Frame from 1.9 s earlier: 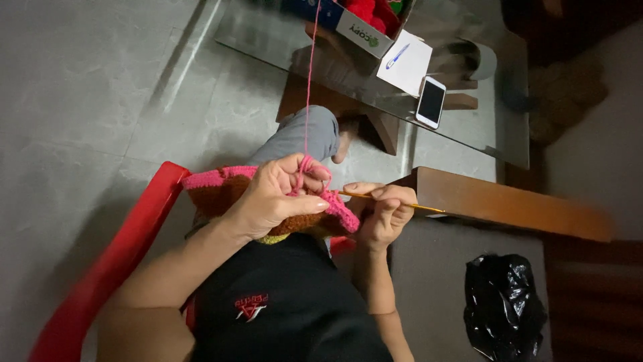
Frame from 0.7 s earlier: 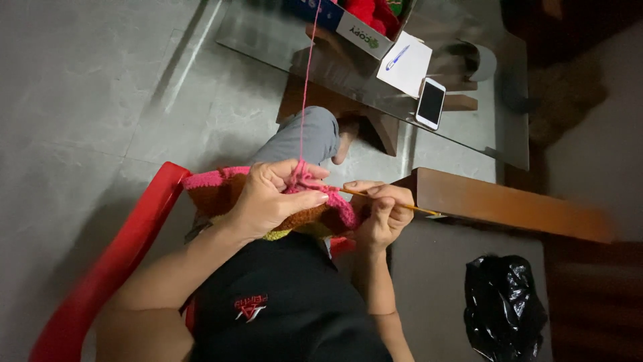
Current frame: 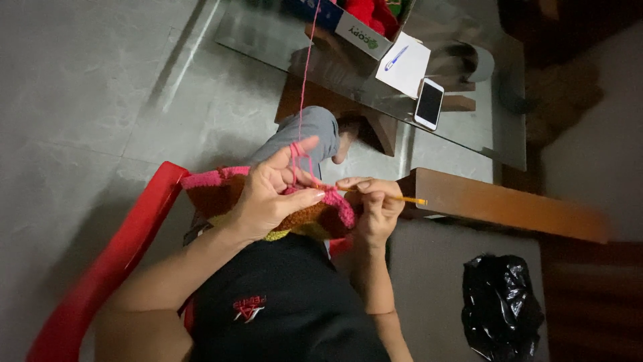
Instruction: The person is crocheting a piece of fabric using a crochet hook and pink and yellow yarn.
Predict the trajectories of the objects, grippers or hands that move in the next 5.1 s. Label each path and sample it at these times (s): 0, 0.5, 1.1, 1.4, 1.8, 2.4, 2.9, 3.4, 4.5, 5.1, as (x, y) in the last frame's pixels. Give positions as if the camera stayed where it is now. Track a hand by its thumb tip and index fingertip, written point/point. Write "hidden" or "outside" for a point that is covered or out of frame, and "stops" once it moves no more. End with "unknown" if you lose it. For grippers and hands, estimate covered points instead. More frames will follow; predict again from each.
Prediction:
pink yarn strand: (301, 103) (297, 104) (248, 108) (202, 113) (279, 97) (282, 102) (271, 107) (287, 104) (299, 99) (299, 102)
left hand: (325, 201)/(315, 143) (307, 178)/(270, 114) (238, 122)/(240, 105) (156, 86)/(164, 93) (306, 187)/(322, 146) (289, 151)/(318, 141) (271, 185)/(286, 195) (295, 176)/(286, 193) (321, 178)/(311, 124) (330, 194)/(326, 146)
right hand: (384, 190)/(364, 188) (385, 188)/(366, 180) (359, 183)/(348, 188) (367, 173)/(354, 179) (367, 176)/(354, 181) (360, 184)/(348, 191) (365, 185)/(354, 191) (364, 187)/(352, 192) (361, 205)/(349, 185) (363, 187)/(351, 173)

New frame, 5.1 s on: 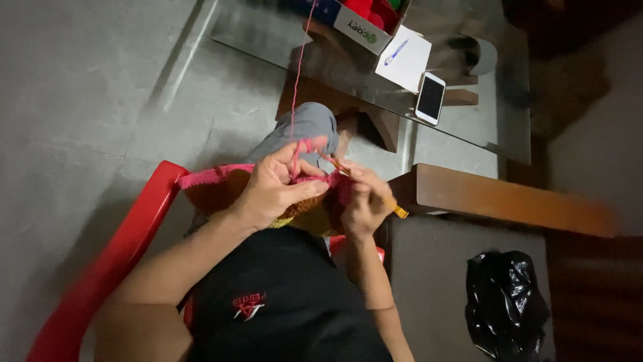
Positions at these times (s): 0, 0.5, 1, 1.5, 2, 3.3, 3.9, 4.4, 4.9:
gold crochet hook: (362, 184) (372, 180) (350, 202) (378, 191) (357, 204) (377, 203) (358, 200) (373, 198) (381, 198)
pink yarn strand: (294, 99) (290, 103) (283, 104) (286, 105) (287, 104) (275, 98) (299, 97) (279, 101) (283, 93)
left hand: (327, 191)/(323, 142) (311, 191)/(320, 161) (312, 166)/(316, 160) (308, 183)/(316, 158) (305, 174)/(314, 159) (310, 178)/(310, 141) (306, 173)/(255, 99) (281, 177)/(287, 195) (283, 150)/(286, 129)
right hand: (360, 183)/(349, 169) (378, 175)/(362, 177) (328, 194)/(323, 190) (377, 183)/(360, 187) (347, 198)/(342, 197) (388, 205)/(364, 196) (350, 193)/(339, 186) (363, 191)/(350, 195) (374, 192)/(360, 188)

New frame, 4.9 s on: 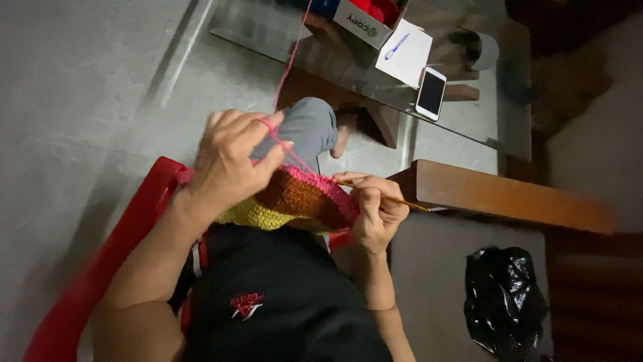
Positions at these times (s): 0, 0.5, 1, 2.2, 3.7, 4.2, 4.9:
gold crochet hook: (380, 195) (359, 211) (339, 199) (362, 210) (364, 206) (366, 206) (378, 215)
pink yarn strand: (280, 88) (304, 84) (304, 90) (297, 86) (304, 94) (308, 92) (314, 94)
left hand: (281, 146)/(284, 125) (319, 186)/(295, 106) (321, 193)/(311, 130) (321, 181)/(292, 106) (319, 195)/(322, 131) (319, 186)/(325, 129) (325, 204)/(339, 149)
right hand: (372, 189)/(359, 185) (347, 212)/(340, 194) (323, 189)/(323, 185) (358, 212)/(347, 192) (352, 193)/(344, 185) (369, 209)/(353, 191) (376, 214)/(360, 203)

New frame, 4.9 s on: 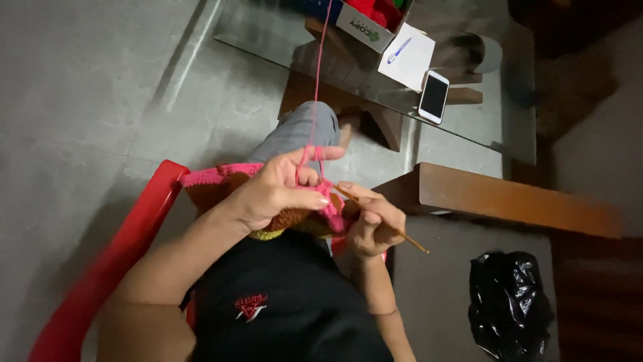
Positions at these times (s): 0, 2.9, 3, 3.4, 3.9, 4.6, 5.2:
gold crochet hook: (380, 218) (397, 168) (392, 158) (396, 148) (446, 176) (438, 194) (441, 210)
pink, brown and yellow crocheted fabric: (277, 209) (325, 187) (327, 186) (333, 179) (370, 178) (352, 197) (352, 195)
pink yarn strand: (316, 99) (337, 54) (341, 47) (357, 37) (364, 40) (365, 63) (361, 68)
left hand: (327, 207)/(341, 152) (373, 147)/(371, 151) (367, 140)/(366, 142) (369, 122)/(366, 126) (429, 147)/(425, 154) (400, 181)/(416, 145) (387, 179)/(414, 164)

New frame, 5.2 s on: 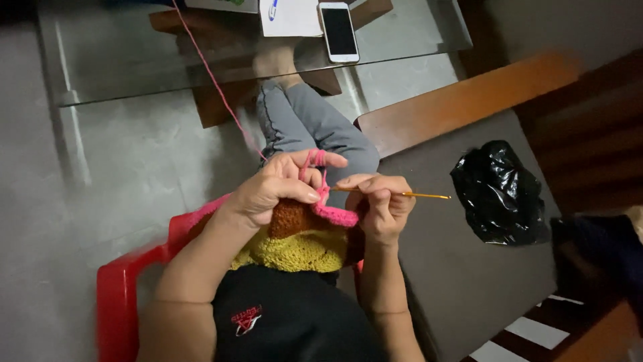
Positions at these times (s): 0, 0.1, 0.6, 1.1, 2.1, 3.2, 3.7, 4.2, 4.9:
gold crochet hook: (388, 193) (387, 192) (358, 171) (372, 168) (379, 182) (369, 193) (340, 182) (387, 205) (374, 186)
pink yarn strand: (221, 95) (225, 93) (225, 87) (227, 89) (217, 95) (221, 97) (230, 97) (216, 96) (244, 98)
left hand: (317, 199)/(339, 160) (316, 200)/(342, 163) (338, 183)/(328, 125) (302, 158)/(316, 141) (321, 195)/(318, 125) (337, 198)/(333, 140) (331, 188)/(320, 123) (322, 183)/(327, 144) (334, 193)/(324, 151)
right hand: (388, 187)/(369, 187) (391, 187)/(371, 189) (355, 166)/(350, 164) (395, 161)/(376, 163) (405, 178)/(380, 178) (386, 196)/(368, 187) (333, 196)/(334, 182) (409, 212)/(383, 202) (398, 187)/(377, 184)

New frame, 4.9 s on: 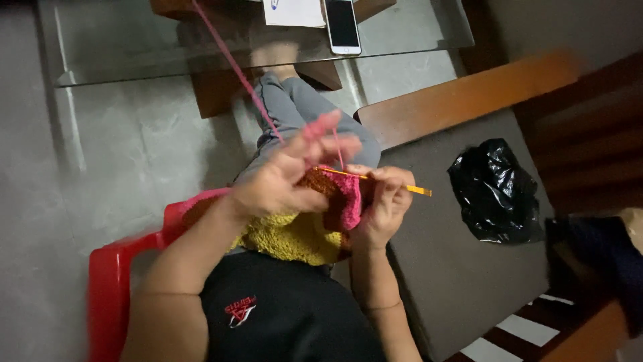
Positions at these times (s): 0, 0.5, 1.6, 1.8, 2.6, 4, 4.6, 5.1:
gold crochet hook: (374, 180) (358, 180) (381, 179) (380, 176) (388, 188) (328, 143) (370, 164) (339, 172)
pink, brown and yellow crocheted fabric: (291, 221) (293, 218) (291, 226) (292, 226) (292, 223) (293, 207) (296, 219) (293, 221)
pink yarn strand: (247, 85) (241, 82) (239, 87) (244, 86) (246, 87) (210, 86) (232, 89) (223, 81)
left hand: (335, 184)/(326, 143) (335, 180)/(335, 122) (333, 185)/(343, 131) (343, 190)/(349, 132) (313, 183)/(341, 146) (305, 150)/(309, 144) (337, 170)/(341, 144) (320, 180)/(303, 105)
right hand: (398, 182)/(377, 178) (353, 196)/(347, 177) (406, 184)/(380, 178) (405, 181)/(382, 176) (408, 192)/(387, 183) (383, 175)/(382, 171) (355, 156)/(342, 149) (328, 163)/(320, 157)

